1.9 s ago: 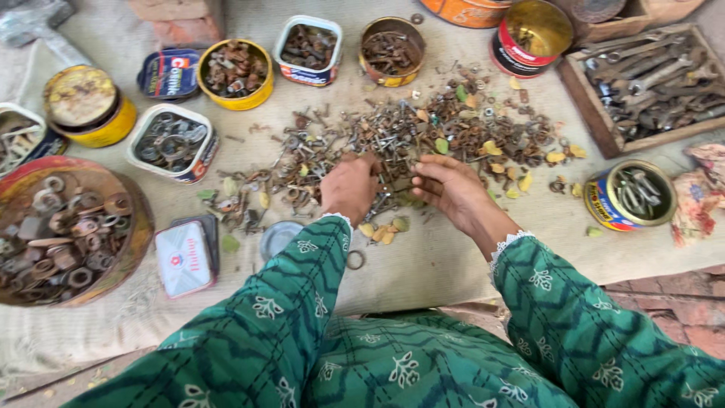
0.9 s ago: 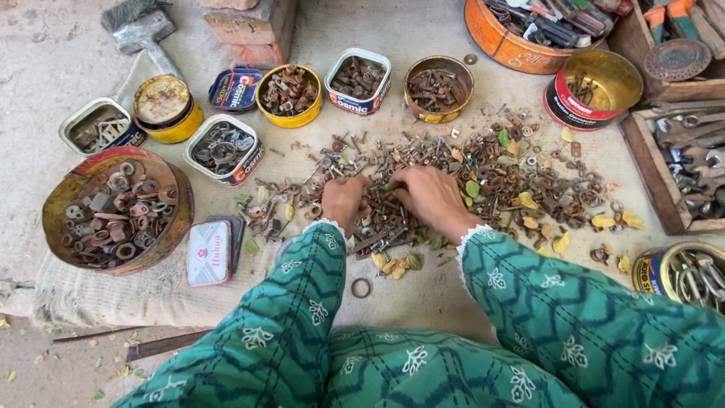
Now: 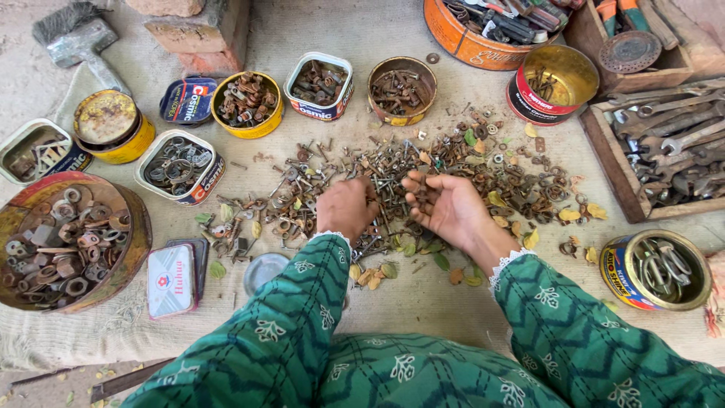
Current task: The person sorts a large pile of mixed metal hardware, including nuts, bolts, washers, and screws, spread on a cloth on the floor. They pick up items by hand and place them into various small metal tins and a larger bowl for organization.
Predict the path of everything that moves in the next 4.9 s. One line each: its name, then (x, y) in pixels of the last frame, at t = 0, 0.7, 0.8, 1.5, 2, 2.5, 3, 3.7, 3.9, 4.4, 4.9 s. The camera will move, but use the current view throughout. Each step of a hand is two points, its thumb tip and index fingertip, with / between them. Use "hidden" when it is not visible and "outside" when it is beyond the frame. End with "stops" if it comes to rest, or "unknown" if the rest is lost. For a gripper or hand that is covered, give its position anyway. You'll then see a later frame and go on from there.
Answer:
handful of rusty screws and bolts: hidden (327, 211) (321, 214) (296, 225) hidden hidden hidden (271, 170) (255, 163) hidden hidden
small bunch of rusty screws: (427, 196) hidden hidden hidden hidden (389, 241) hidden hidden hidden hidden (334, 170)
left hand: (375, 204)/(369, 198) (317, 186)/(328, 190) (311, 196)/(326, 194) (297, 203)/(299, 216) (322, 230)/(325, 224) (324, 247)/(325, 237) (327, 227)/(320, 227) (263, 147)/(275, 155) (260, 133)/(264, 149) (231, 164)/(237, 153) (240, 173)/(242, 154)
right hand: (430, 179)/(412, 176) (386, 193)/(395, 184) (393, 188)/(398, 182) (345, 210)/(351, 204) (349, 199)/(357, 203) (387, 208)/(387, 227) (379, 205)/(386, 232) (317, 150)/(321, 148) (320, 157)/(325, 152) (323, 153)/(329, 150) (321, 151)/(321, 151)

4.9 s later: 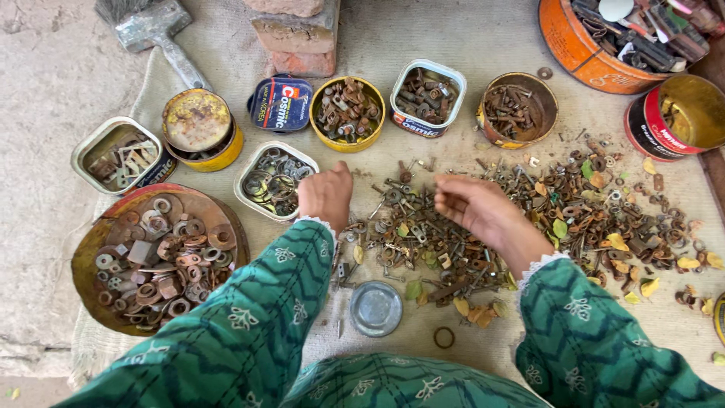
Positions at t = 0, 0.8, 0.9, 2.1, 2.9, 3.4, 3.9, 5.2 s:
handful of rusty screws and bolts: hidden hidden (383, 183) hidden hidden hidden (334, 253) hidden
small bunch of rusty screws: (453, 204) hidden hidden (459, 221) hidden hidden hidden hidden
left hand: (335, 194)/(336, 171) (397, 161)/(398, 181) (380, 162)/(389, 172) (409, 214)/(398, 214) (406, 227)/(391, 218) (393, 200)/(382, 207) (327, 228)/(342, 230) (356, 281)/(358, 260)
right hand: (441, 183)/(436, 180) (491, 170)/(497, 166) (486, 166)/(492, 162) (455, 200)/(440, 202) (429, 226)/(424, 225) (435, 238)/(432, 236) (412, 249)/(417, 238) (379, 231)/(385, 228)

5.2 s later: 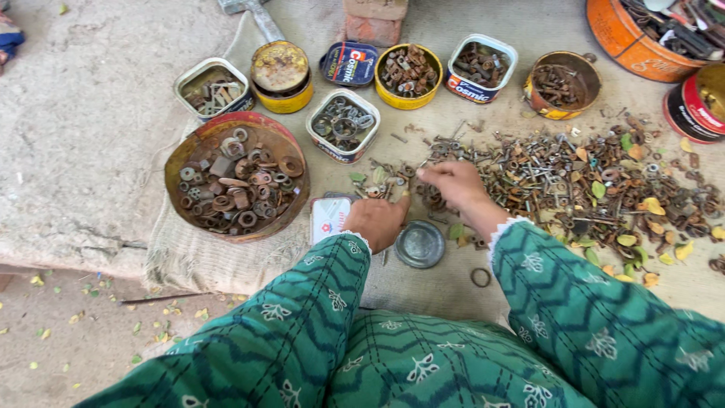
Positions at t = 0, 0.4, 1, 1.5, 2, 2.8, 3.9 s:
handful of rusty screws and bolts: hidden hidden (362, 197) (368, 193) (369, 198) (345, 209) (539, 89)
small bunch of rusty screws: hidden (455, 190) (441, 186) (430, 182) hidden hidden (576, 89)
left hand: (395, 219)/(397, 202) (394, 214)/(386, 203) (366, 169)/(367, 179) (372, 165)/(382, 172) (371, 169)/(377, 180) (340, 185)/(344, 191) (524, 33)/(535, 61)
right hand: (420, 175)/(424, 176) (463, 168)/(450, 171) (399, 175)/(401, 171) (431, 160)/(422, 167) (392, 221)/(404, 208) (311, 135)/(317, 149) (606, 48)/(577, 58)

